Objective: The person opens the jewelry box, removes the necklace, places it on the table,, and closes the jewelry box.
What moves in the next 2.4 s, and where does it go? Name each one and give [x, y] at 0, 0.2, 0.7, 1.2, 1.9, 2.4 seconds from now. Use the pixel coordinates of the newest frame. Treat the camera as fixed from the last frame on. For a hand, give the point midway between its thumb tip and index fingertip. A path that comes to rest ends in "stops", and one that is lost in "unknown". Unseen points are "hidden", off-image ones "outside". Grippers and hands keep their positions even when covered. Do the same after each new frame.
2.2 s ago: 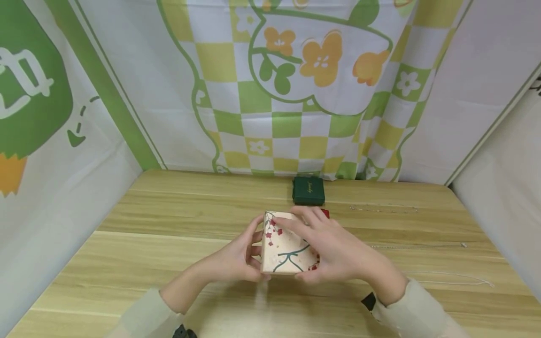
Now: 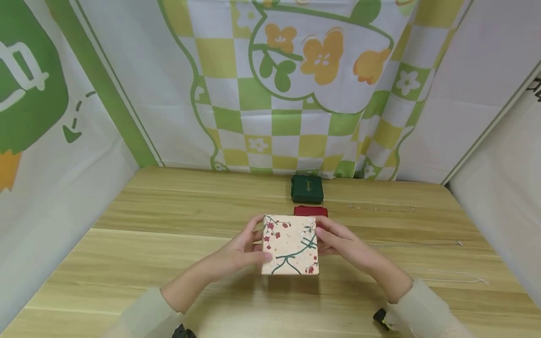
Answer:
cream floral jewelry box: [290, 245] [291, 246] [294, 244] [300, 246] [314, 263] [314, 270]
left hand: [264, 232] [265, 232] [267, 230] [272, 231] [287, 254] [287, 257]
right hand: [301, 223] [302, 225] [304, 238] [310, 241] [320, 259] [321, 262]

